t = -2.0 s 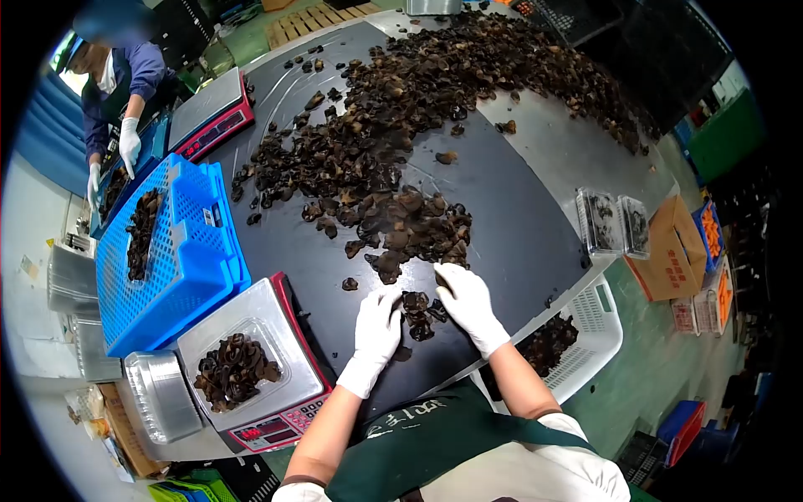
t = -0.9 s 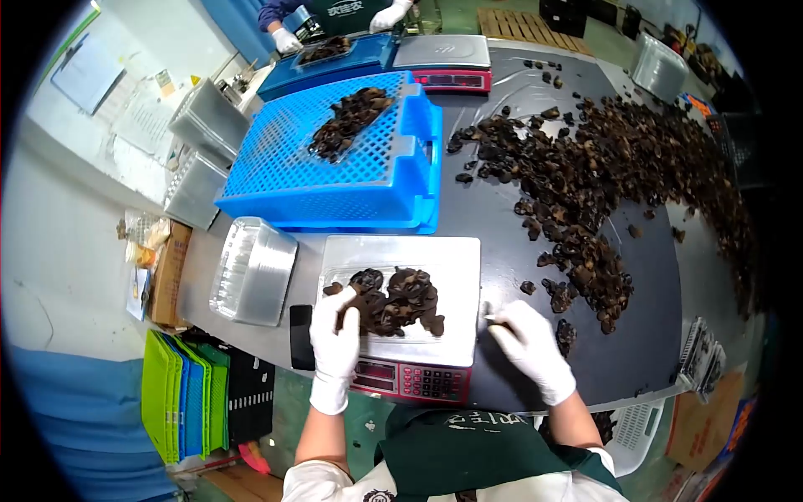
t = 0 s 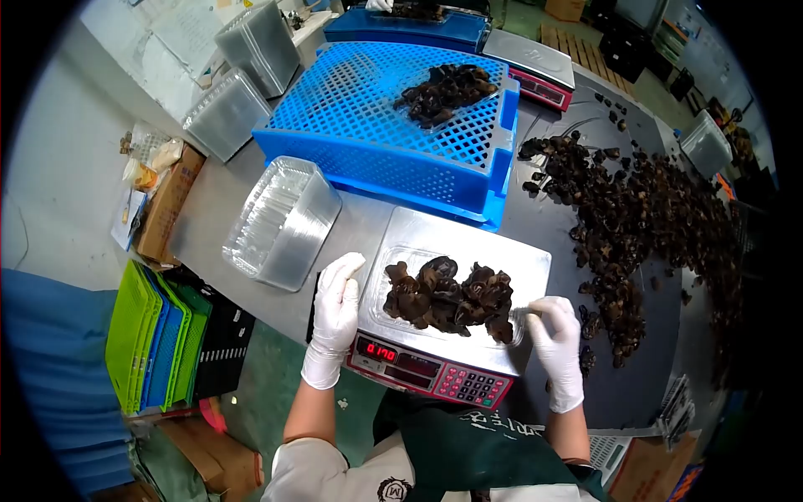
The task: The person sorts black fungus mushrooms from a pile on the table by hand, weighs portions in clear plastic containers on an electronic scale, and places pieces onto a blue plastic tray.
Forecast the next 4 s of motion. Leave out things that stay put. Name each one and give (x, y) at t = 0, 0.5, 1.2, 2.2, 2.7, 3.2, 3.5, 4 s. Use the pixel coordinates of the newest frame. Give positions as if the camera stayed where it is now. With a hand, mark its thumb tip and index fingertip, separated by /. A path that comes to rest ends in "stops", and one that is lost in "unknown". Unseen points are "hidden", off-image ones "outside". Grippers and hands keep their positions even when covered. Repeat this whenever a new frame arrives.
left hand: (352, 282)/(359, 262) (428, 327)/(426, 316) (439, 322)/(435, 318) (428, 323)/(424, 319) (443, 323)/(439, 316) (430, 313)/(427, 315) (388, 403)/(374, 410) (357, 425)/(354, 428)
right hand: (527, 317)/(528, 305) (546, 336)/(547, 333) (581, 465)/(580, 468) (636, 385)/(635, 381) (622, 387)/(621, 383) (621, 387)/(620, 383) (622, 385)/(621, 381) (615, 385)/(617, 376)

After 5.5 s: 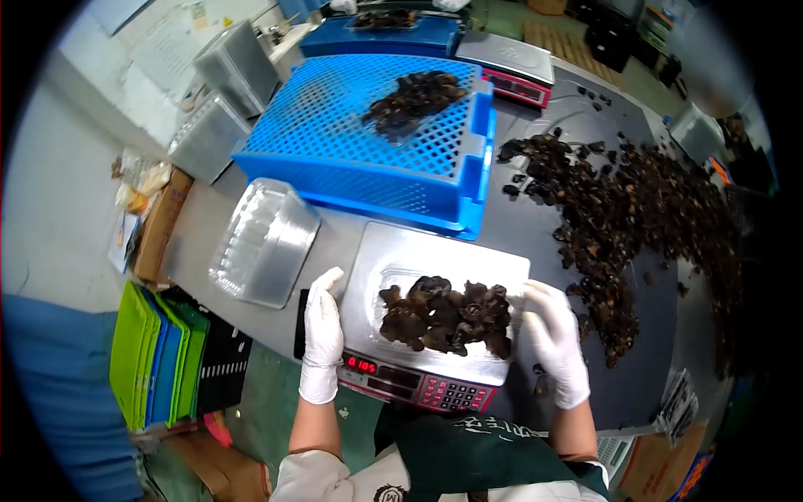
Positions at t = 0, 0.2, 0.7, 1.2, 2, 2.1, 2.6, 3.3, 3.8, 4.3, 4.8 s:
clear plastic container of black fungus: (445, 315) (445, 315) (452, 283) (454, 157) (390, 89) (384, 81) stops
clear plastic container of black fungus: (414, 102) (414, 102) (414, 102) (414, 102) (355, 63) stops
shallow clear plastic container: hidden hidden hidden hidden hidden hidden (267, 225) (313, 261) (433, 310) stops
clump of black fungus pieces: hidden hidden hidden hidden hidden hidden hidden hidden (581, 373) (582, 377) (599, 372)
left hand: (326, 290)/(338, 274) (319, 300)/(324, 288) (380, 292)/(377, 279) (401, 176)/(396, 180) (358, 128)/(355, 128) (352, 135)/(344, 130) (271, 240)/(269, 241) (350, 301)/(350, 297) (434, 377)/(439, 363) (535, 402)/(552, 384) (550, 360)/(557, 354)
right hand: (525, 319)/(525, 292) (546, 337)/(545, 317) (526, 309)/(526, 283) (523, 151)/(518, 148) (573, 255)/(563, 248) (582, 278)/(572, 271) (595, 347)/(588, 343) (576, 375)/(572, 367) (576, 384)/(578, 376) (565, 391)/(595, 360) (601, 375)/(598, 367)

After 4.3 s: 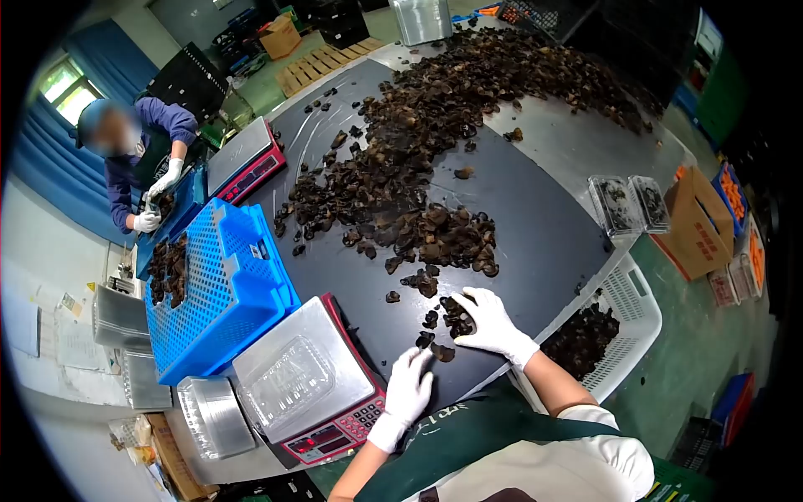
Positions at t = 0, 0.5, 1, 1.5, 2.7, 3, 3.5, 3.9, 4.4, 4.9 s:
bunch of brown-black fungus pieces: (425, 339) (430, 322) (415, 337) (415, 351) (442, 318) (450, 332) (438, 350) (430, 356) (428, 358) (427, 370)
clump of black fungus pieces: (458, 316) (475, 295) (485, 298) hidden (498, 306) (484, 324) (481, 303) hidden hidden hidden
left hand: (429, 375)/(426, 351) (428, 328)/(427, 319) (402, 329)/(409, 330) (404, 345)/(412, 337) (438, 309)/(444, 309) (435, 319)/(450, 316) (421, 336)/(436, 329) (410, 339)/(433, 330) (403, 345)/(418, 332) (394, 351)/(417, 338)
right hand: (457, 340)/(454, 295) (477, 296)/(471, 291) (495, 282)/(482, 284) (464, 334)/(457, 327) (493, 295)/(492, 306) (472, 318)/(474, 324) (492, 302)/(491, 288) (446, 351)/(437, 340) (451, 341)/(453, 336) (432, 355)/(428, 338)

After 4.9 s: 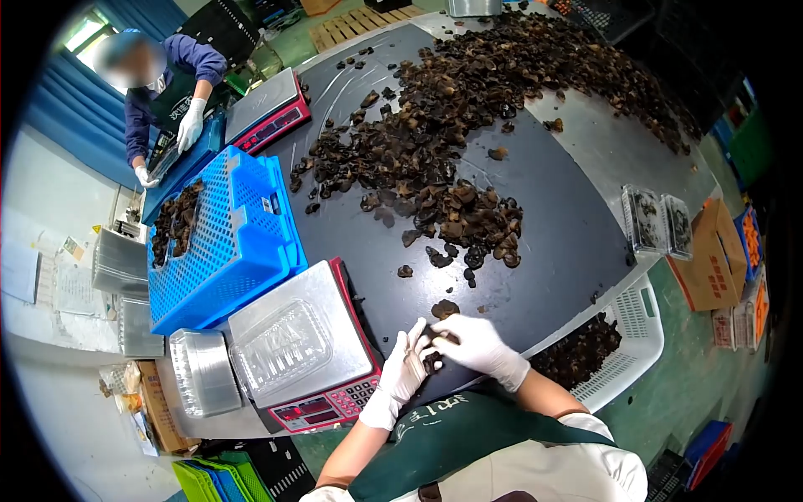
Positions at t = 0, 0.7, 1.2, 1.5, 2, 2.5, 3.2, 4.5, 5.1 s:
bunch of brown-black fungus pieces: (430, 355) (292, 383) (289, 347) (292, 356) (280, 344) (295, 350) stops
small handful of black fungus: (440, 256) (433, 260) (420, 253) (413, 249) (413, 246) (421, 230) (275, 330) hidden hidden
black fungus piece: hidden hidden hidden hidden hidden hidden (405, 289) (462, 261) (278, 327)
left hand: (399, 330)/(425, 319) (279, 361)/(291, 361) (293, 340)/(292, 334) (278, 349)/(275, 341) (325, 344)/(321, 331) (271, 369)/(264, 359) (276, 378)/(251, 361) (455, 290)/(444, 268) (280, 329)/(276, 327)
right hand: (439, 342)/(438, 323) (428, 270)/(425, 254) (408, 239)/(406, 236) (405, 256)/(401, 251) (415, 247)/(411, 244) (415, 231)/(415, 225) (296, 326)/(289, 311) (596, 275)/(596, 272) (583, 272)/(581, 268)

